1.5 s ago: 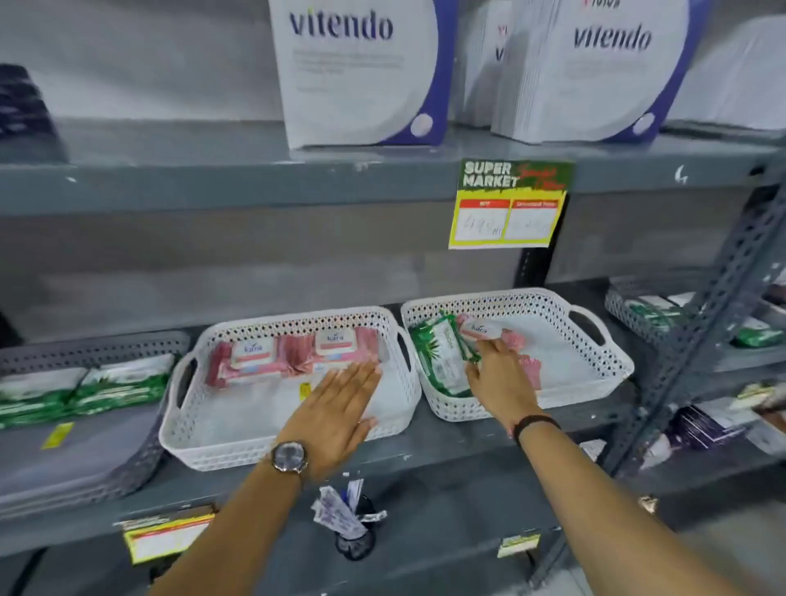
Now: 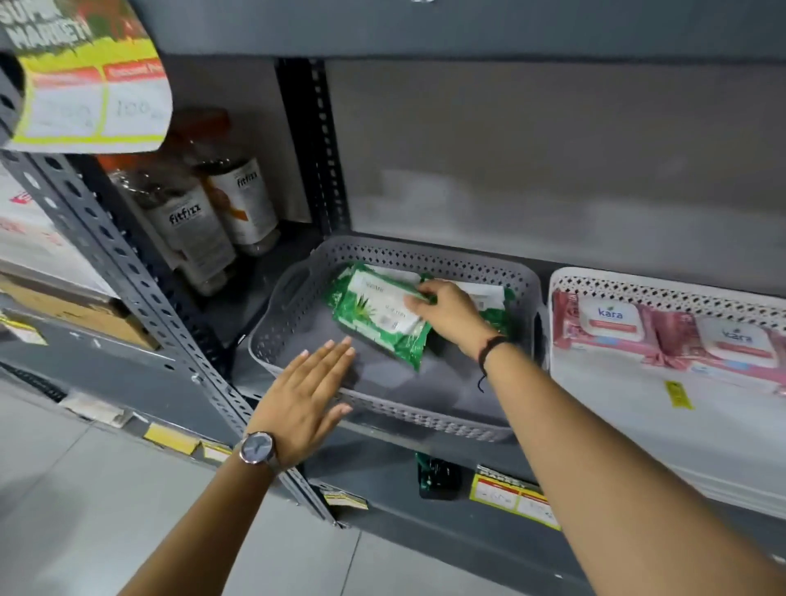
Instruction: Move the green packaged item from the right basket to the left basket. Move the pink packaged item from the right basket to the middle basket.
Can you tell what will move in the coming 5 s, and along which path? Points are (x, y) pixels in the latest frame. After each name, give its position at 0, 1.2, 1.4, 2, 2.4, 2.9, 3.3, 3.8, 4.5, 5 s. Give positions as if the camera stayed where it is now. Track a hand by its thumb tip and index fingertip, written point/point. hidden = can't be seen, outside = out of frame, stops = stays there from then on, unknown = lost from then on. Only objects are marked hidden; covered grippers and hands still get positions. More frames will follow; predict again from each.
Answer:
green wet wipes pack: (381, 313) (370, 334) stops
green wet wipes pack: hidden outside outside (482, 293) (454, 327) (465, 333) stops
pink Kara wipes pack: outside outside outside outside outside outside outside outside (642, 374) (642, 374)
left hand: (356, 383)/(339, 352) outside outside (441, 411)/(406, 374) (461, 420)/(430, 377) outside/(785, 469) outside (723, 490)/(647, 433) outside outside
right hand: (404, 299)/(411, 289) outside outside (499, 340)/(508, 285) (475, 355)/(476, 301) outside outside outside outside outside

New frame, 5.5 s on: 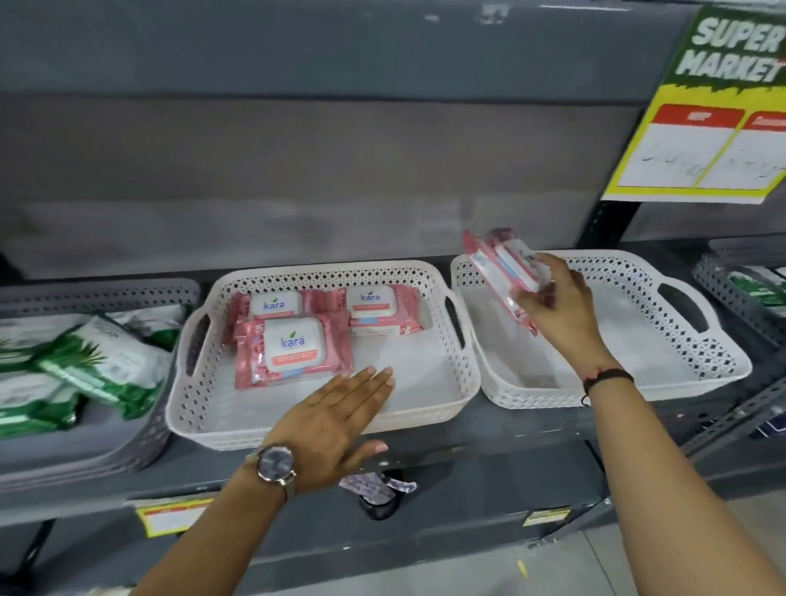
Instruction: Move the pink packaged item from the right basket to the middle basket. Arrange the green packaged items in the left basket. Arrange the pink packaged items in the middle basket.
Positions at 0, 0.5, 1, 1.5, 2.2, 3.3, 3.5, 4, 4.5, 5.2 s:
green wet wipes pack: (32, 403) (32, 403) (32, 403) (50, 401) (13, 405) (7, 400) outside stops
green wet wipes pack: (106, 365) (106, 365) (106, 365) (87, 360) (92, 393) (102, 391) stops
pink Kara wipes pack: (293, 348) (293, 348) (293, 348) (293, 348) (293, 348) (293, 348) (293, 348) (299, 350) (281, 362) (280, 364)
pink Kara wipes pack: (508, 275) (371, 330) (396, 352) (396, 352) (396, 352) (396, 352) (396, 352) (387, 348) (378, 356) (378, 355)
left hand: (391, 416)/(378, 390) (271, 417)/(267, 403) (52, 402)/(56, 359) (11, 433)/(37, 356) outside/(7, 359) (33, 350)/(35, 320) (63, 324)/(66, 296) (303, 381)/(302, 311) (276, 387)/(288, 324) (291, 310)/(286, 282)
right hand: (515, 291)/(530, 256) (390, 369)/(384, 313) (232, 339)/(227, 307) (75, 394)/(101, 327) (66, 422)/(79, 355) (76, 336)/(112, 307) (132, 287)/(150, 268) (386, 380)/(377, 317) (389, 366)/(369, 322) (361, 292)/(369, 267)

